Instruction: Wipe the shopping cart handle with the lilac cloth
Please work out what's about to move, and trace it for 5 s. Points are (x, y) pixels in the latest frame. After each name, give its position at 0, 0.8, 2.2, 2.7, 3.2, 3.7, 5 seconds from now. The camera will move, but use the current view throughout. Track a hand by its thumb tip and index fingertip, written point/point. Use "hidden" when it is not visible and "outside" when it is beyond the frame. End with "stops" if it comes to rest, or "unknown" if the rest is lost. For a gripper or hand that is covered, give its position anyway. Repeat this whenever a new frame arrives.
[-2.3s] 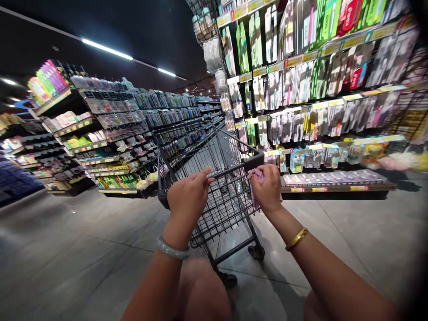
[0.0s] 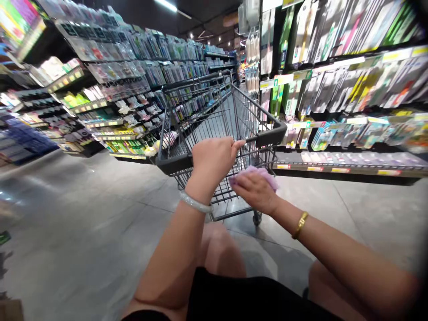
black wire shopping cart: (217, 138) (213, 139) (198, 154) (188, 158) (174, 161) (172, 153) (161, 153)
lilac cloth: (257, 176) (260, 156) (251, 159) (233, 154) (211, 163) (199, 183) (171, 162)
left hand: (245, 141)/(227, 154) (242, 142)/(228, 155) (202, 164)/(189, 175) (174, 170)/(163, 182) (142, 176)/(143, 182) (184, 163)/(174, 172) (146, 157)/(147, 144)
right hand: (239, 187)/(233, 186) (250, 163)/(242, 161) (248, 165)/(242, 156) (236, 156)/(226, 151) (208, 157)/(199, 151) (201, 178)/(199, 174) (172, 164)/(170, 157)

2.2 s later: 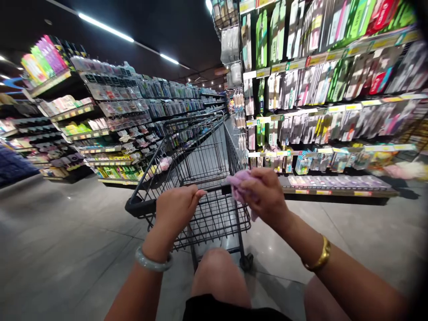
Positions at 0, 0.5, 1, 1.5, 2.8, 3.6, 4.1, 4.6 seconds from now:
black wire shopping cart: (201, 183) (192, 186) (179, 189) (180, 182) (171, 183) (162, 195) (164, 201) (176, 203)
lilac cloth: (242, 187) (228, 183) (211, 190) (200, 208) (176, 190) (205, 176) (177, 173) (226, 178)
left hand: (204, 191)/(192, 201) (181, 197)/(169, 209) (153, 204)/(151, 209) (189, 191)/(179, 199) (160, 187)/(159, 175) (146, 196)/(140, 208) (131, 209)/(122, 217) (135, 210)/(127, 215)
right hand: (240, 192)/(235, 186) (231, 184)/(224, 181) (209, 186)/(202, 181) (202, 204)/(200, 199) (177, 191)/(176, 185) (166, 172)/(166, 174) (176, 170)/(178, 171) (187, 175)/(188, 173)

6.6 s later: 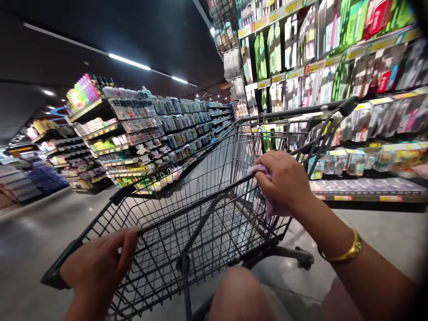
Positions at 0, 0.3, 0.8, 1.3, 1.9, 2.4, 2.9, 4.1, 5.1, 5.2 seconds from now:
black wire shopping cart: (211, 210) (216, 212) (243, 207) (284, 191) (310, 177) (310, 173) (305, 172) (304, 171) (314, 168) (314, 168)
lilac cloth: (267, 187) (275, 191) (310, 194) (350, 174) (364, 157) (307, 165) (296, 169) (290, 180) (297, 179) (312, 172)
left hand: (134, 233)/(131, 240) (137, 232)/(132, 238) (164, 217)/(160, 227) (211, 188)/(202, 202) (247, 169)/(236, 182) (258, 164)/(247, 176) (260, 165)/(252, 171) (259, 166)/(252, 169) (252, 159)/(251, 160) (269, 157)/(268, 153)
right hand: (259, 170)/(259, 170) (267, 174)/(265, 171) (303, 174)/(302, 170) (349, 160)/(347, 154) (327, 160)/(329, 149) (287, 176)/(283, 168) (283, 184)/(280, 176) (277, 191)/(271, 189) (296, 186)/(291, 183) (304, 179)/(302, 175)

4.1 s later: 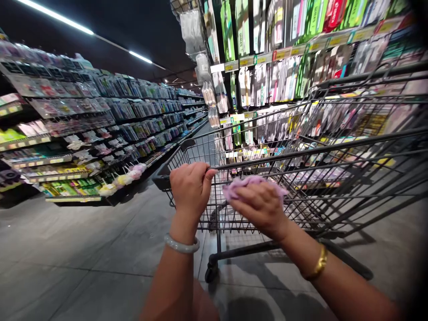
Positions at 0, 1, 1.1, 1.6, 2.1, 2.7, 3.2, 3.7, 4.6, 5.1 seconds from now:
black wire shopping cart: (271, 174) (282, 172) (282, 172) (275, 176) (276, 173) (287, 176) (290, 174) (279, 171) stops
lilac cloth: (254, 186) (262, 186) (279, 177) (291, 179) (301, 179) (323, 179) (313, 185) (327, 170) (382, 156) (394, 161)
left hand: (216, 169)/(209, 172) (203, 161)/(205, 161) (226, 158)/(227, 151) (237, 163)/(223, 173) (236, 162)/(222, 173) (234, 160)/(218, 176) (231, 160)/(217, 174) stops
right hand: (240, 201)/(232, 201) (261, 194)/(255, 193) (270, 186)/(268, 182) (276, 182)/(281, 177) (282, 178)/(287, 174) (304, 176)/(312, 168) (297, 183)/(301, 174) (311, 169)/(321, 161) (372, 148)/(384, 138) (388, 150)/(401, 137)

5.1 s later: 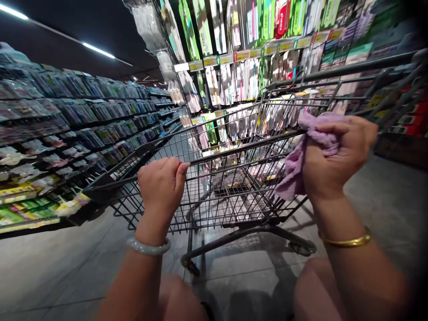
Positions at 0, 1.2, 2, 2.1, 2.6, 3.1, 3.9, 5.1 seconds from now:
black wire shopping cart: (234, 168) (230, 170) (231, 168) (231, 168) (230, 168) (230, 168) (225, 169) (231, 167)
lilac cloth: (309, 150) (249, 162) (230, 191) (229, 189) (231, 189) (226, 203) (220, 187) (233, 183)
left hand: (187, 163)/(177, 176) (188, 163)/(179, 176) (187, 163)/(178, 176) (186, 163)/(178, 176) (185, 164)/(176, 175) (183, 164)/(174, 176) (174, 165)/(167, 175) (173, 165)/(168, 174)
right hand: (306, 141)/(310, 130) (246, 160)/(241, 151) (206, 207)/(203, 209) (208, 205)/(205, 206) (213, 207)/(208, 207) (208, 220)/(206, 222) (218, 201)/(211, 201) (228, 193)/(223, 193)

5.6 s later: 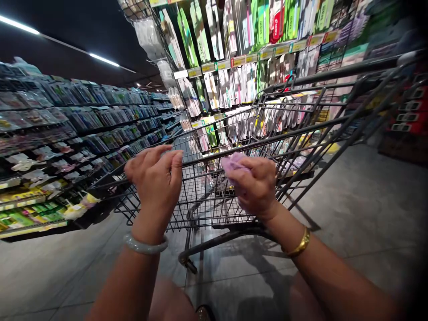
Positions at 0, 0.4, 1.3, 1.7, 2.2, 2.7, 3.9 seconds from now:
lilac cloth: (235, 165) (284, 151) (287, 147) (259, 156) (287, 150) (285, 158) (256, 177)
left hand: (183, 154)/(185, 154) (221, 151)/(207, 168) (227, 151)/(206, 169) stops
right hand: (235, 176)/(231, 172) (280, 147)/(281, 140) (282, 143)/(285, 135) (260, 156)/(256, 149) (280, 154)/(280, 146) (274, 164)/(275, 155) (244, 187)/(241, 183)

